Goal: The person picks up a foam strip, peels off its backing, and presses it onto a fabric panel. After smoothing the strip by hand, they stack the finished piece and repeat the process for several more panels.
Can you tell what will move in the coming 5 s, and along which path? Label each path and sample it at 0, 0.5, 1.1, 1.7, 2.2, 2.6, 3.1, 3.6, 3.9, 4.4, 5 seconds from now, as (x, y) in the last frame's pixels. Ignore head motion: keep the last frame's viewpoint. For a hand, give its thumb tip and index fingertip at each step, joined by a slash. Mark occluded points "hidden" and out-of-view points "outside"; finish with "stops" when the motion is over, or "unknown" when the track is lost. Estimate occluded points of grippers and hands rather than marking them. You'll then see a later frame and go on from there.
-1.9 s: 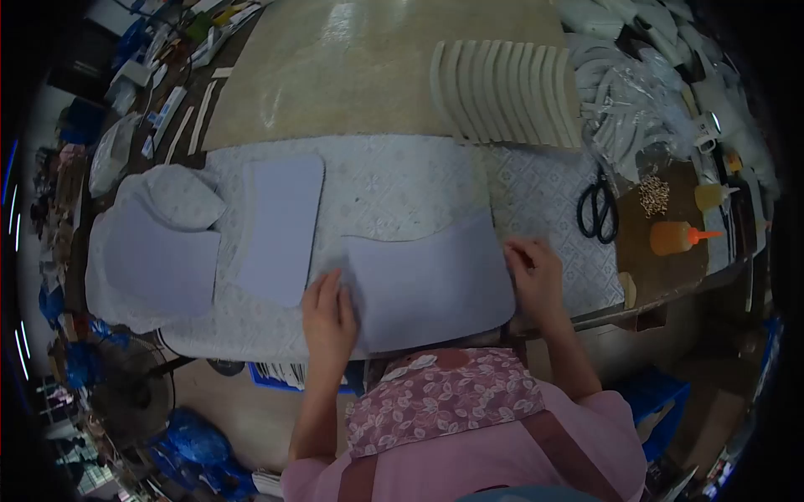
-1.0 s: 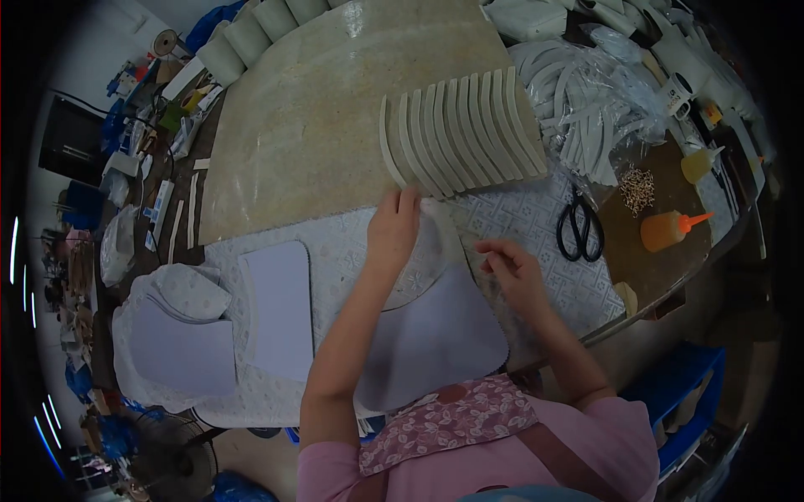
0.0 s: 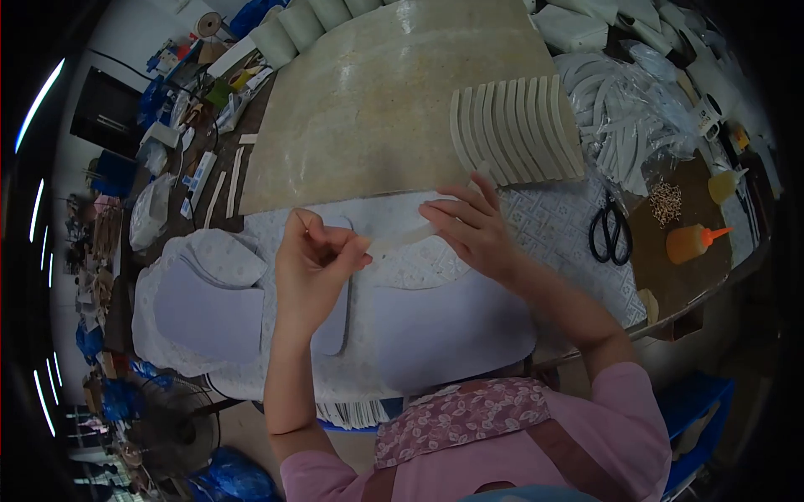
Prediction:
curved foam strip: (421, 231) (440, 285) (438, 284) (437, 293) (436, 292) (445, 293) (454, 290) (455, 292) (455, 291) (443, 292) (444, 291)
left hand: (357, 238)/(319, 234) (371, 298)/(361, 296) (391, 324)/(392, 313) (403, 326)/(401, 304) (404, 311)/(399, 291) (405, 313)/(405, 291) (404, 314)/(409, 292) (408, 315)/(411, 292) stops
right hand: (431, 232)/(422, 210) (450, 293)/(443, 278) (440, 293)/(432, 275) (438, 302)/(430, 285) (437, 301)/(430, 284) (440, 302)/(435, 284) (482, 313)/(475, 287) (483, 315)/(486, 278) (482, 315)/(485, 277) (484, 311)/(484, 276) (484, 310)/(477, 281)

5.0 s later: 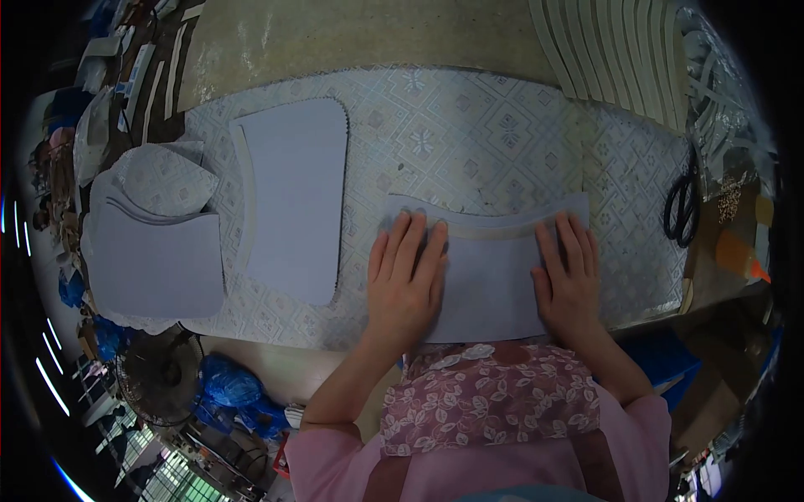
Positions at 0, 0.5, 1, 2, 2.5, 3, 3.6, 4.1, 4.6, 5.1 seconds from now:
curved foam strip: (490, 232) (500, 234) (498, 233) (502, 231) (498, 233) (489, 233) (496, 235) (495, 234) (478, 244) (468, 247)
left hand: (439, 258)/(442, 227) (469, 275)/(461, 233) (470, 273)/(467, 234) (521, 272)/(523, 231) (483, 270)/(495, 235) (431, 252)/(430, 222) (467, 271)/(462, 227) (474, 272)/(484, 232) (399, 305)/(371, 275) (379, 307)/(380, 292)
right hand: (539, 266)/(540, 227) (535, 270)/(540, 228) (534, 270)/(534, 229) (539, 263)/(545, 226) (542, 258)/(536, 228) (543, 259)/(536, 228) (539, 263)/(534, 230) (538, 261)/(519, 232) (567, 279)/(594, 236) (588, 248)/(596, 203)

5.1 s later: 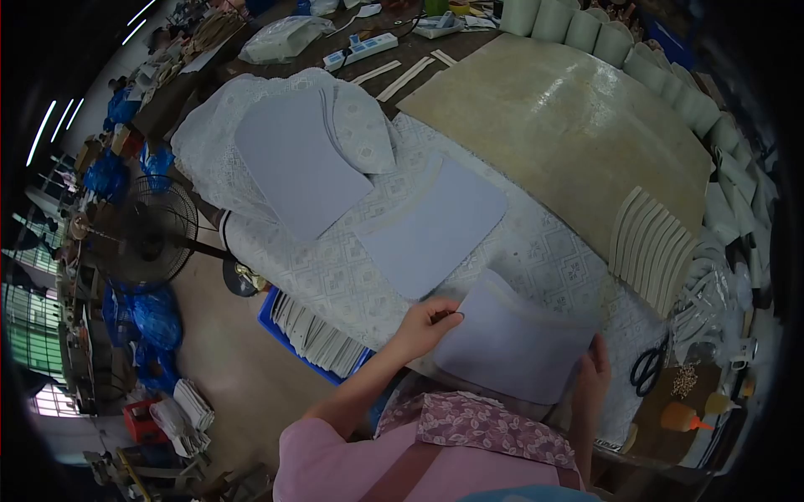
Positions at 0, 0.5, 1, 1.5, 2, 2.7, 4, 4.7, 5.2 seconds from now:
lavender fabric panel: (515, 344) (469, 276) (454, 280) (450, 278) (450, 279) (446, 278) (432, 228) (422, 215) (422, 215)
curved foam strip: (531, 311) (460, 243) (437, 245) (433, 248) (429, 252) (431, 253) (413, 196) (388, 184) (388, 184)
left hand: (458, 318)/(461, 312) (382, 281)/(384, 272) (385, 254)/(380, 228) (392, 256)/(380, 228) (386, 258)/(373, 231) (372, 249)/(367, 232) (362, 271)/(350, 253) (287, 214)/(270, 210) (267, 220)/(262, 217)
right hand: (585, 357)/(598, 335) (539, 241)/(538, 215) (446, 182)/(431, 168) (448, 182)/(430, 168) (449, 181)/(431, 168) (450, 176)/(432, 167) (489, 165)/(487, 152) (581, 289)/(567, 302) (575, 325)/(560, 328)

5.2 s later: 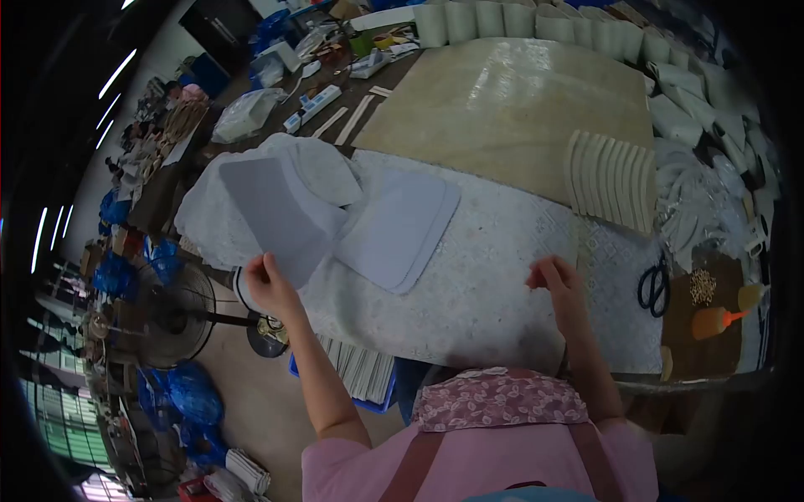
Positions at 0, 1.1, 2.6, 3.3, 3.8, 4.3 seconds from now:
lavender fabric panel: (284, 220) (539, 297) (542, 291) (527, 276) (527, 276) (519, 268)
curved foam strip: (568, 169) (567, 159) (551, 156) (557, 162) (533, 250) (550, 246)
left hand: (266, 255)/(262, 256) (579, 214)/(577, 196) (547, 200)/(537, 184) (533, 186)/(519, 179) (493, 231)/(467, 219) (481, 282)/(476, 252)
right hand: (542, 261)/(530, 270) (594, 262)/(602, 245) (583, 266)/(585, 252) (595, 258)/(599, 244) (553, 259)/(551, 240) (557, 258)/(557, 241)

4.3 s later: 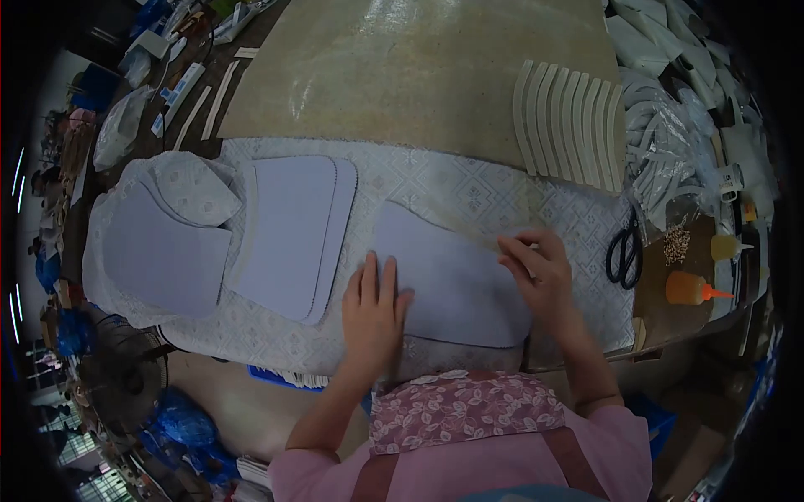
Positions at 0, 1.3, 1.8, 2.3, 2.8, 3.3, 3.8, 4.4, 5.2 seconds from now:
curved foam strip: (492, 243) (458, 265) (458, 264) (453, 262) (452, 261) (454, 263) (462, 263) (462, 263) (451, 263)
left hand: (406, 295)/(391, 262) (414, 289)/(409, 258) stops
right hand: (504, 261)/(502, 240) (460, 278)/(455, 257) (460, 274)/(456, 256) (460, 273)/(454, 256) (460, 273)/(454, 256) (468, 276)/(462, 255) (488, 301)/(504, 256) (486, 298)/(501, 255) (487, 293)/(502, 254)

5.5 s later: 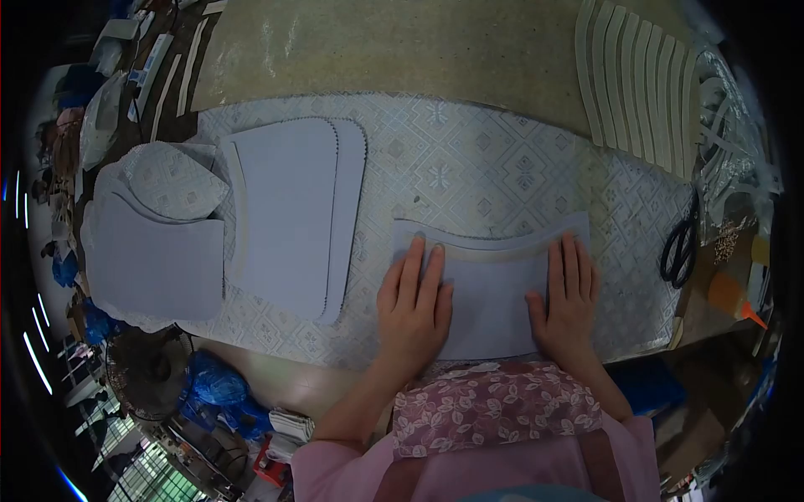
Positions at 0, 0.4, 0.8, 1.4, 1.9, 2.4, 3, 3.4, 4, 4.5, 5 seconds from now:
left hand: (444, 287)/(439, 251) (447, 286)/(439, 249) (446, 285)/(436, 248) (447, 286)/(440, 251) (446, 285)/(442, 250) (488, 298)/(483, 257) (542, 295)/(539, 250) (537, 291)/(538, 249) (457, 282)/(456, 247) (442, 278)/(441, 245) (445, 277)/(442, 246)
right hand: (532, 290)/(555, 244) (531, 292)/(555, 245) (530, 294)/(555, 246) (529, 294)/(556, 246) (537, 286)/(556, 245) (544, 280)/(531, 250) (553, 280)/(559, 245) (549, 274)/(554, 241) stops

